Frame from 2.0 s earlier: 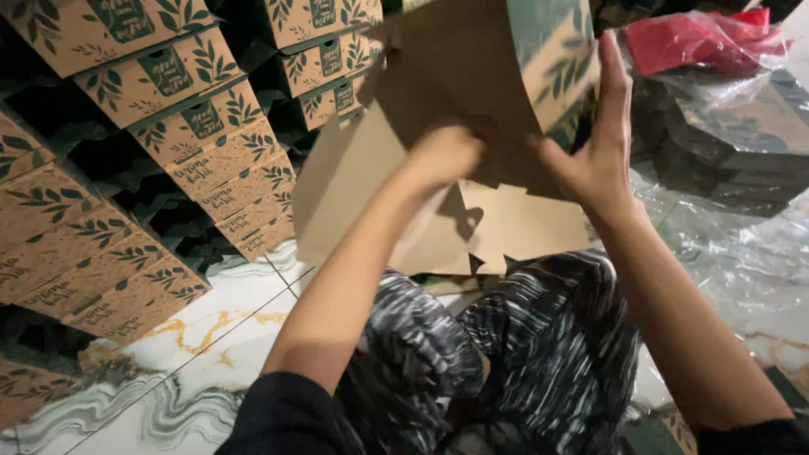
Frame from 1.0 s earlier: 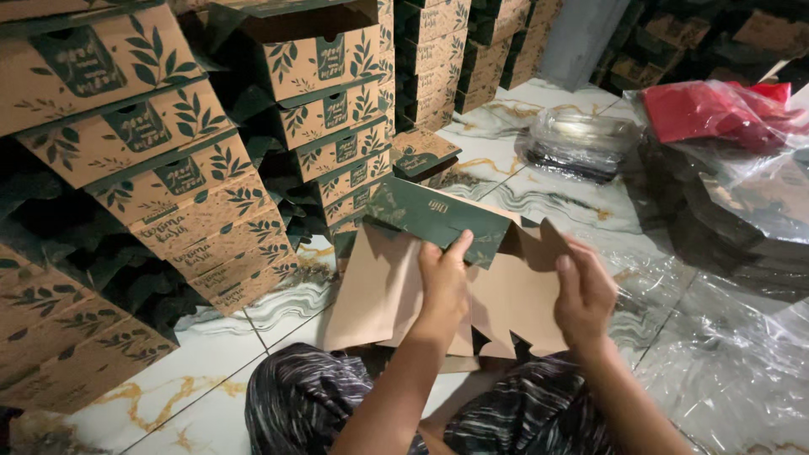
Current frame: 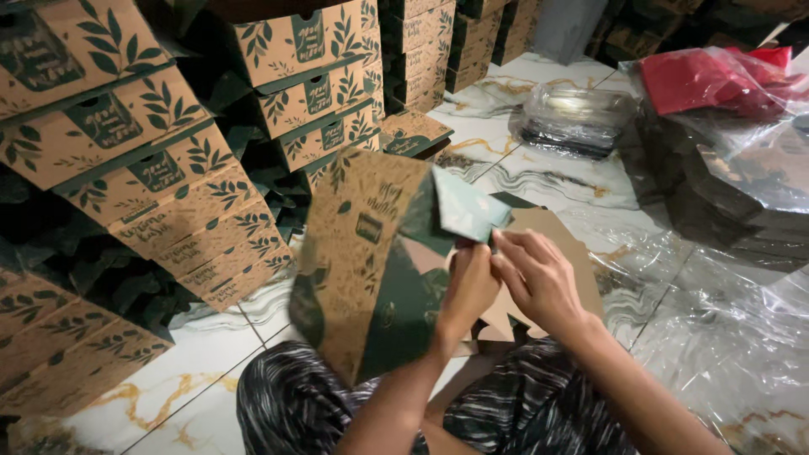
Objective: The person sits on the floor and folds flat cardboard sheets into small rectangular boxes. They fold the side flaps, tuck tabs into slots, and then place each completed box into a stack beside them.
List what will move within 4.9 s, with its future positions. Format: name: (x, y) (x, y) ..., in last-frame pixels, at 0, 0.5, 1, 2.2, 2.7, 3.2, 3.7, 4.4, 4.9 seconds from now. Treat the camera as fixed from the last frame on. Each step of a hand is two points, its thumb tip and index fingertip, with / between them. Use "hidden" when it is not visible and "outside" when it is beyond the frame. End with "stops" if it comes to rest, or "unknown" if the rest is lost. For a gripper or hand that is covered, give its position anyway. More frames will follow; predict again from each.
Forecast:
brown and green leaf-print cardboard box: (392, 253) (402, 292) (397, 284) (426, 255) (433, 269) (434, 261) (427, 107) (414, 118) (414, 118)
brown and green leaf-print cardboard box: (518, 284) (518, 284) (518, 284) (518, 284) (518, 284) (518, 284) (518, 284) (461, 269) (454, 256)
left hand: (494, 260)/(490, 263) (471, 274)/(471, 275) (427, 303)/(430, 301) (454, 229)/(451, 230) (414, 245)/(403, 257) (420, 301)/(411, 283) (436, 275)/(426, 268) (387, 284)/(347, 271) (419, 261)/(395, 248)
right hand: (496, 257)/(499, 226) (481, 211)/(483, 196) (494, 226)/(484, 205) (461, 236)/(453, 224) (563, 237)/(554, 236) (487, 285)/(480, 281) (472, 112)/(470, 115) (448, 240)/(450, 199) (465, 200)/(466, 192)

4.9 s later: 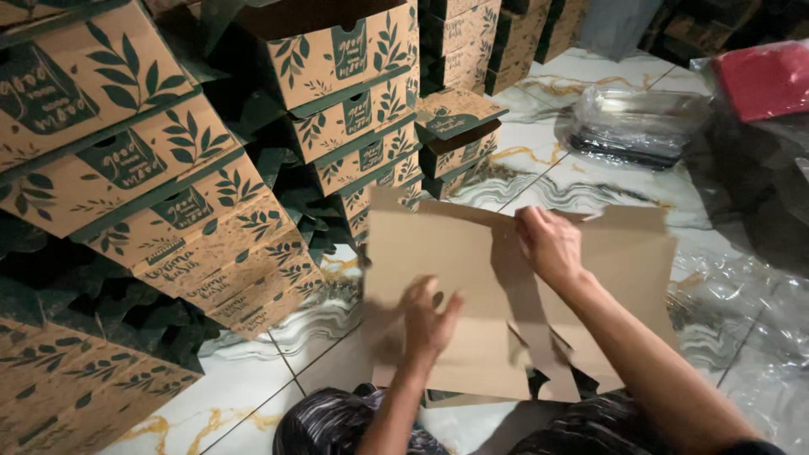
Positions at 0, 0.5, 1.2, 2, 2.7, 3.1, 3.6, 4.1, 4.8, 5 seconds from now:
brown and green leaf-print cardboard box: (512, 297) (489, 314) (434, 340) (437, 380) (445, 349) (435, 329) (463, 302) (492, 296) (463, 287) (470, 285)
left hand: (463, 290)/(434, 272) (471, 299)/(486, 293) (507, 299)/(496, 282) (519, 291)/(513, 284) (546, 285)/(536, 274) (513, 277)/(521, 266) (518, 290)/(521, 258) (534, 303)/(525, 282) (493, 290)/(488, 270) (504, 288)/(510, 284)
right hand: (516, 223)/(518, 213) (584, 328)/(574, 289) (568, 356)/(537, 319) (598, 379)/(555, 331) (597, 362)/(596, 348) (518, 362)/(523, 298) (544, 347)/(531, 323) (567, 318)/(563, 278) (524, 324)/(521, 296) (541, 296)/(535, 264)

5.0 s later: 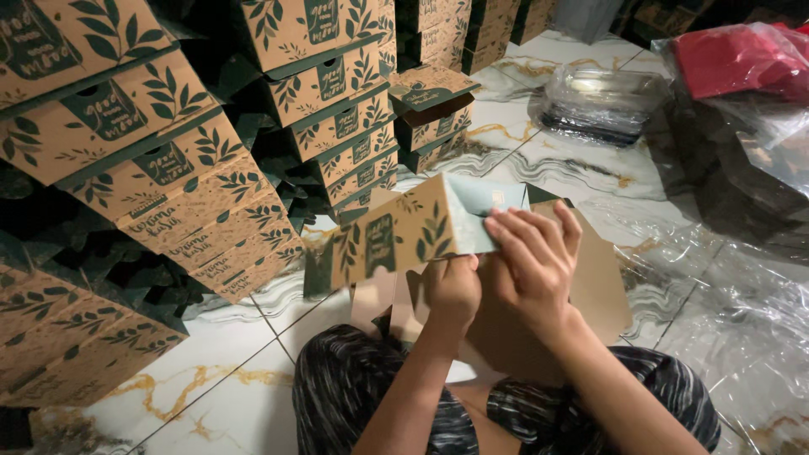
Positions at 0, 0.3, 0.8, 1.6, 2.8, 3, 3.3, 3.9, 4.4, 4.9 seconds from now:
brown and green leaf-print cardboard box: (436, 240) (432, 206) (402, 240) (426, 253) (432, 257) (427, 263) (437, 266) (430, 238) (448, 252) (447, 251)
left hand: (471, 249)/(477, 246) (516, 212)/(517, 195) (468, 317)/(463, 303) (482, 238)/(483, 232) (505, 253)/(507, 254) (512, 262)/(513, 250) (545, 276)/(543, 266) (486, 224)/(487, 229) (479, 241)/(489, 241) (476, 253)/(487, 255)
right hand: (497, 246)/(491, 215) (508, 216)/(516, 179) (478, 252)/(503, 191) (525, 264)/(516, 239) (507, 263)/(506, 251) (493, 259)/(501, 232) (441, 222)/(436, 203) (492, 225)/(478, 209) (514, 241)/(521, 218) (508, 220)/(515, 207)

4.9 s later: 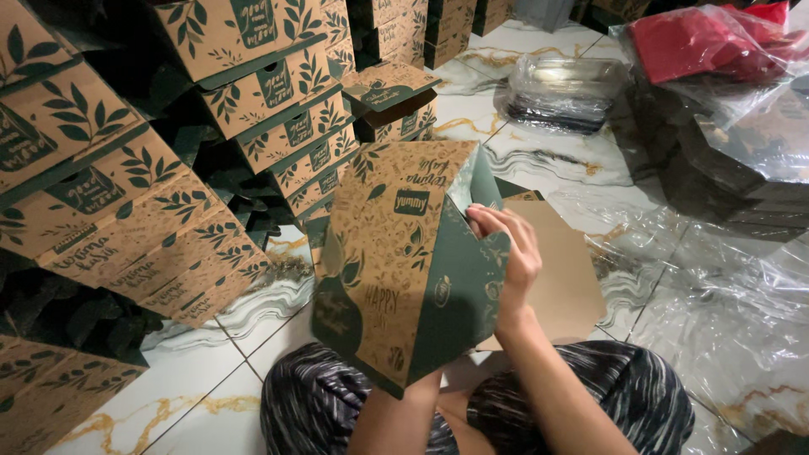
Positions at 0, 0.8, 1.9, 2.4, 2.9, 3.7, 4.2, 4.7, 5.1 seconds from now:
brown and green leaf-print cardboard box: (411, 259) (408, 282) (436, 240) (406, 52) (389, 76) stops
brown and green leaf-print cardboard box: (550, 272) (550, 272) (550, 272) (550, 272) (550, 272) (454, 273) (445, 267) (428, 285) (395, 283)
left hand: (445, 255)/(457, 255) (467, 245)/(453, 250) (401, 254)/(398, 237) (402, 229)/(417, 221) (370, 227)/(388, 220) (428, 278)/(420, 278) (437, 269)/(434, 270) (432, 260)/(439, 256) (455, 260)/(451, 253)
right hand: (471, 222)/(476, 209) (535, 213)/(528, 195) (488, 278)/(490, 254) (465, 44)/(461, 53) (437, 174)/(439, 160) (445, 232)/(449, 191) (443, 240)/(441, 226) (516, 241)/(506, 223) (485, 273)/(463, 247)

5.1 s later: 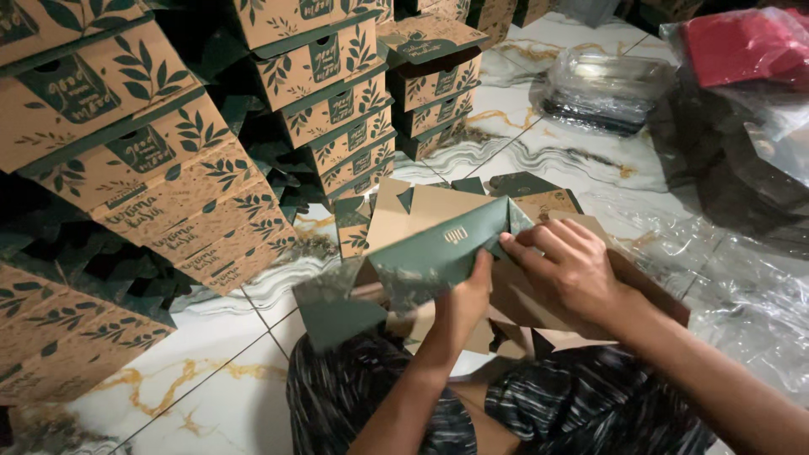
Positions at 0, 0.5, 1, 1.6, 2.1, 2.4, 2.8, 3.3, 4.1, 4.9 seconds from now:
brown and green leaf-print cardboard box: (449, 265) (437, 263) (446, 275) (437, 225) (440, 243) (438, 249) (455, 242) (438, 246) (452, 209) (410, 217)
left hand: (487, 251)/(483, 244) (485, 247)/(483, 245) (461, 276)/(459, 263) (470, 270)/(477, 240) (444, 235)/(445, 225) (445, 241)/(448, 230) (424, 242)/(418, 234) (458, 253)/(450, 238) (460, 242)/(464, 223) (450, 287)/(460, 266)
right hand: (521, 266)/(502, 238) (512, 267)/(507, 247) (521, 211)/(497, 191) (502, 200)/(500, 201) (468, 214)/(470, 207) (468, 223)/(469, 221) (467, 217)/(461, 197) (439, 219)/(436, 204) (504, 236)/(501, 221) (492, 256)/(496, 207)

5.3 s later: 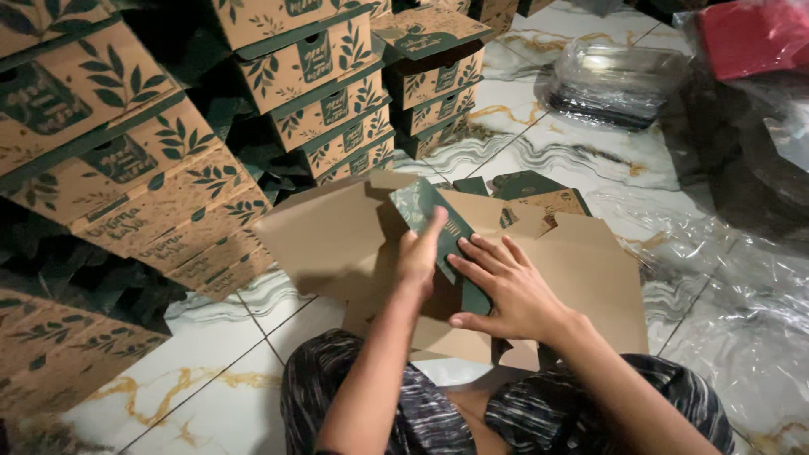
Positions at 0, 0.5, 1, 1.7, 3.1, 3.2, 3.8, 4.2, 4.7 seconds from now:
brown and green leaf-print cardboard box: (404, 246) (424, 243) (438, 248) (435, 248) (405, 252) (404, 250) (424, 283) (403, 282) (420, 283)
left hand: (432, 214)/(443, 214) (478, 229)/(482, 228) (486, 242)/(493, 232) (489, 245)/(500, 238) (501, 258)/(499, 243) (501, 252)/(500, 256) (454, 269)/(468, 276) (430, 292)/(448, 300) (439, 303)/(458, 310)
right hand: (456, 322)/(455, 249) (524, 277)/(513, 250) (531, 272)/(519, 249) (502, 277)/(508, 234) (491, 190)/(488, 172) (487, 179)/(492, 165) (497, 187)/(509, 178) (490, 237)/(492, 222) (504, 221)/(507, 203)

